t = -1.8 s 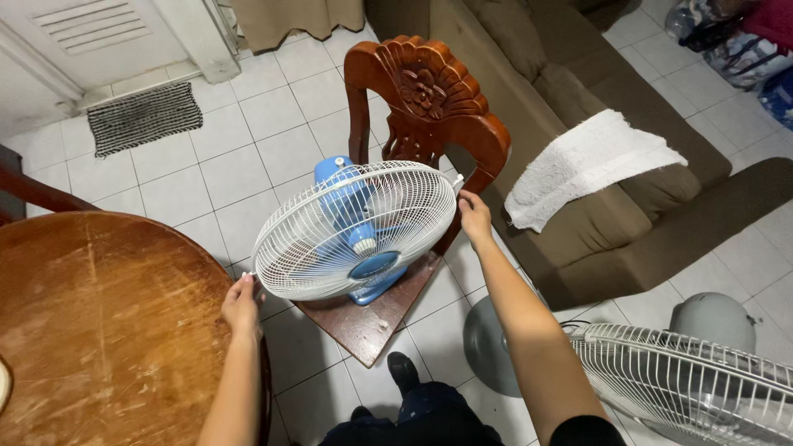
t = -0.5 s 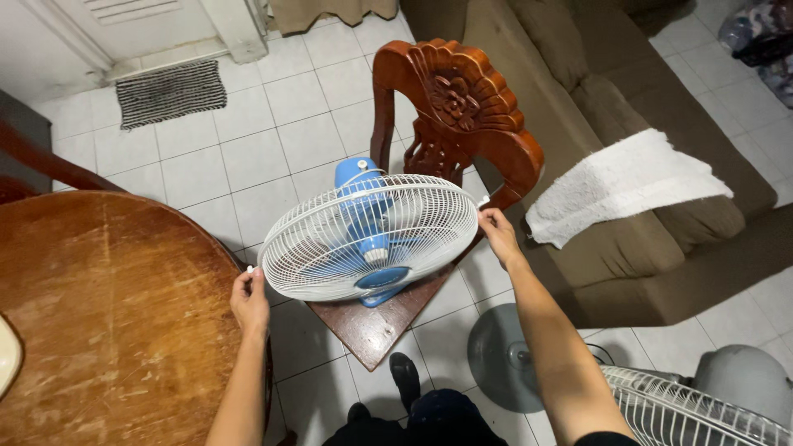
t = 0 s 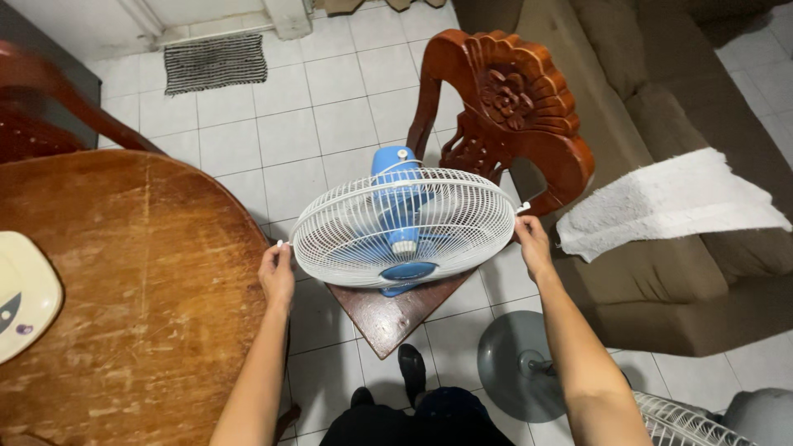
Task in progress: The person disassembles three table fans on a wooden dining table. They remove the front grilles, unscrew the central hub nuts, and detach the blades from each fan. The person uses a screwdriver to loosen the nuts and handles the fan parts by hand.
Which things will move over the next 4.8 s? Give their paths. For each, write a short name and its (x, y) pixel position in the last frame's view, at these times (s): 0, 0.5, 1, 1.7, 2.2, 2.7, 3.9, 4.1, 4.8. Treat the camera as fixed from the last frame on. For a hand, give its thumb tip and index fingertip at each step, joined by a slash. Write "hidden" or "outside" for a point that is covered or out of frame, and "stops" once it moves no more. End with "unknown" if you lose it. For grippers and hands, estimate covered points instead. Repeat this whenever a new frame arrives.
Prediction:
white front fan grille with blue center: (405, 245) (402, 251) (405, 254) (394, 259) (404, 257) (405, 259) (142, 337) (144, 347) (166, 302)
left hand: (285, 246)/(289, 247) (273, 255)/(291, 253) (318, 260)/(333, 257) (326, 267)/(344, 260) (326, 272)/(344, 262) (315, 291)/(332, 282) outside/(29, 398) outside/(30, 421) (133, 408)/(115, 397)
right hand: (518, 219)/(514, 222) (512, 227)/(496, 233) (482, 241)/(472, 239) (479, 245)/(467, 247) (503, 238)/(493, 226) (493, 233)/(488, 222) outside/(162, 434) outside/(172, 443) (234, 372)/(232, 369)

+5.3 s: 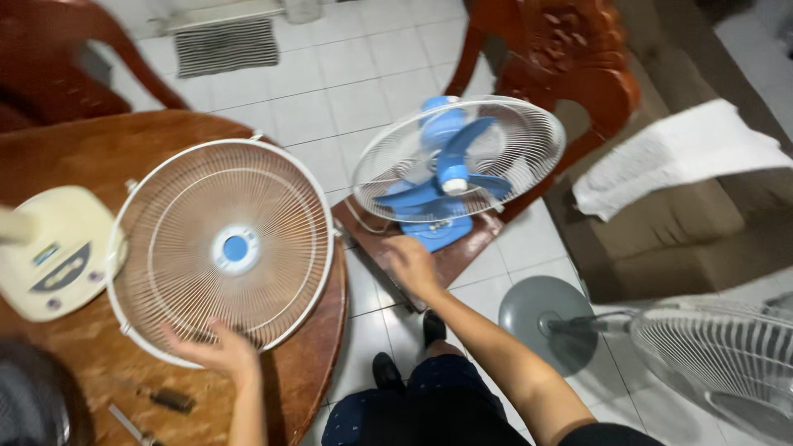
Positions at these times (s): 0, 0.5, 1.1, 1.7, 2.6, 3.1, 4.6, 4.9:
white blade cap nut: (455, 185) (455, 185) (461, 191) (466, 183) (466, 182) (462, 189) (473, 176) (468, 186)
left hand: (216, 321)/(170, 328) (448, 184)/(441, 165) (456, 178)/(449, 159) (418, 168)/(410, 164) (424, 159)/(419, 166) (425, 159)/(418, 170) (416, 172)/(413, 182) (416, 173)/(413, 182)
right hand: (392, 255)/(387, 243) (464, 204)/(464, 204) (453, 195)/(464, 197) (459, 185)/(468, 191) (459, 182)/(469, 193) (472, 188)/(460, 201) (465, 188)/(480, 174) (480, 185)/(467, 191)

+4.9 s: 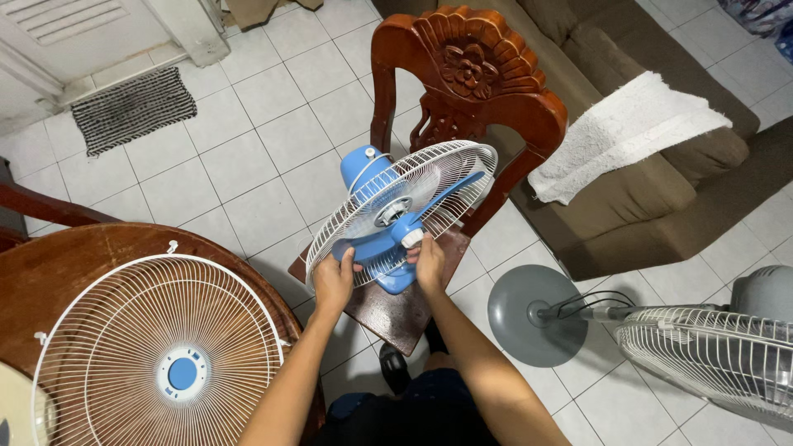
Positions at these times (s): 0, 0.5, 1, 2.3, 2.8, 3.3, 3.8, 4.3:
right hand: (425, 232)/(415, 239) (405, 245)/(423, 233) (407, 247)/(424, 230) (416, 240)/(427, 231) (425, 232)/(418, 239) (416, 237)/(418, 234) (408, 241)/(423, 233) (404, 247)/(427, 230)

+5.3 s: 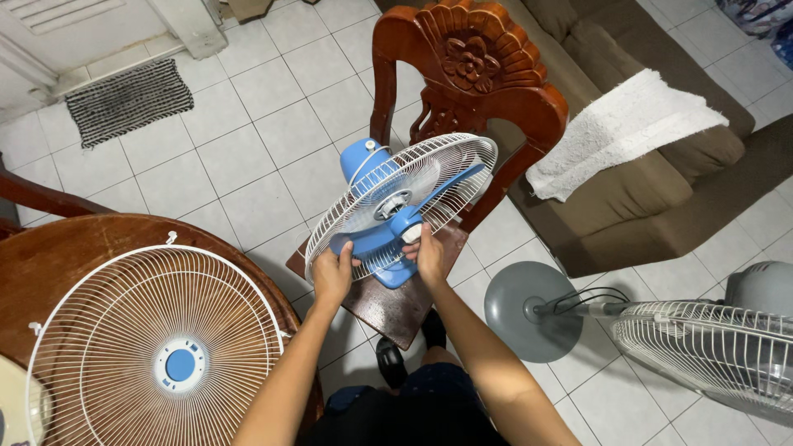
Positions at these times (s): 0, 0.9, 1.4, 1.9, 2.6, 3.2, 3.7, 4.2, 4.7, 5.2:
white blade cap nut: (413, 233) (415, 233) (413, 233) (415, 235) (413, 236) (415, 234) (414, 235) (414, 234) (420, 256) (443, 244)
left hand: (349, 243)/(350, 253) (350, 243)/(350, 253) (351, 242)/(351, 252) (350, 244)/(351, 254) (350, 244)/(349, 257) (352, 241)/(351, 252) (349, 239)/(350, 244) (351, 242)/(350, 252) (351, 242)/(348, 255) (378, 212)/(367, 194)
right hand: (425, 224)/(410, 236) (417, 235)/(436, 224) (424, 224)/(411, 237) (402, 242)/(423, 225) (400, 243)/(421, 224) (404, 240)/(427, 224) (409, 231)/(424, 222) (427, 224)/(411, 240) (414, 240)/(415, 243) (410, 223)/(414, 221)

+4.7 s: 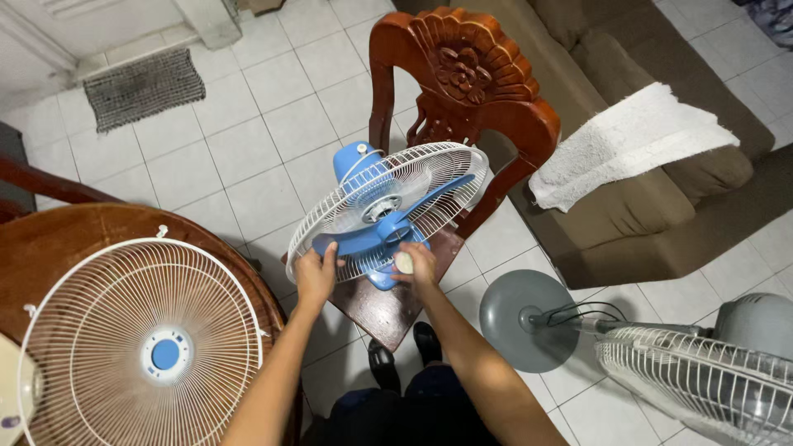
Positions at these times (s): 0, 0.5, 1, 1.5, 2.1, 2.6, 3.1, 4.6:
white blade cap nut: (404, 261) (426, 252) (429, 246) (405, 263) (371, 287) (214, 371) (192, 391) (192, 391)
blue three-blade fan propeller: (393, 228) (398, 227) (403, 225) (406, 226) (393, 229) (393, 229) (403, 227) (410, 266)
left hand: (335, 244)/(332, 256) (352, 219)/(341, 201) (371, 180)/(381, 160) (371, 183)/(382, 163) (376, 288)/(369, 270) (220, 362)/(198, 357) (379, 202)/(374, 172) (405, 210)/(386, 174)
right hand: (402, 244)/(404, 247) (397, 227)/(403, 225) (400, 222)/(405, 231) (392, 235)/(415, 219) (391, 248)/(365, 260) (371, 279)/(363, 283) (407, 242)/(420, 223) (395, 286)/(409, 253)

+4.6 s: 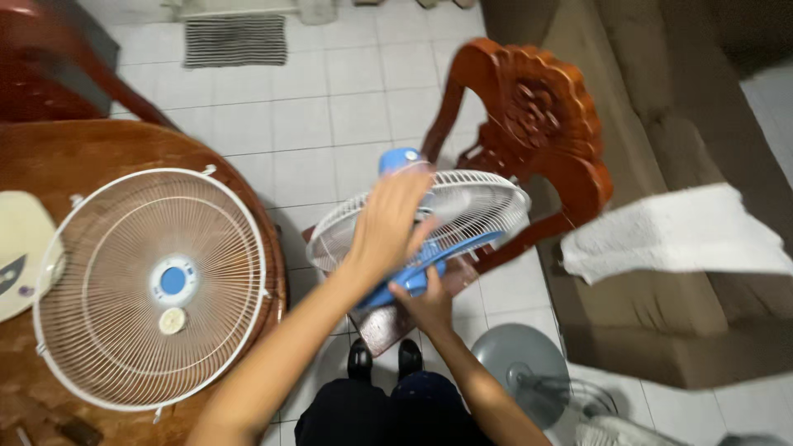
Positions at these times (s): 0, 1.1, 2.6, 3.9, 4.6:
blue three-blade fan propeller: (415, 275) (135, 291) (171, 295) stops
blue table fan body with white rear grille: (414, 193) (365, 212) (426, 185) stops
left hand: (430, 220)/(424, 179) (173, 317)/(178, 311) (344, 213)/(369, 187) (352, 215)/(370, 193) (351, 219)/(367, 195)
right hand: (394, 288)/(419, 262) (242, 310)/(248, 268) (432, 215)/(417, 219) (414, 228)/(428, 220) (436, 215)/(410, 224)

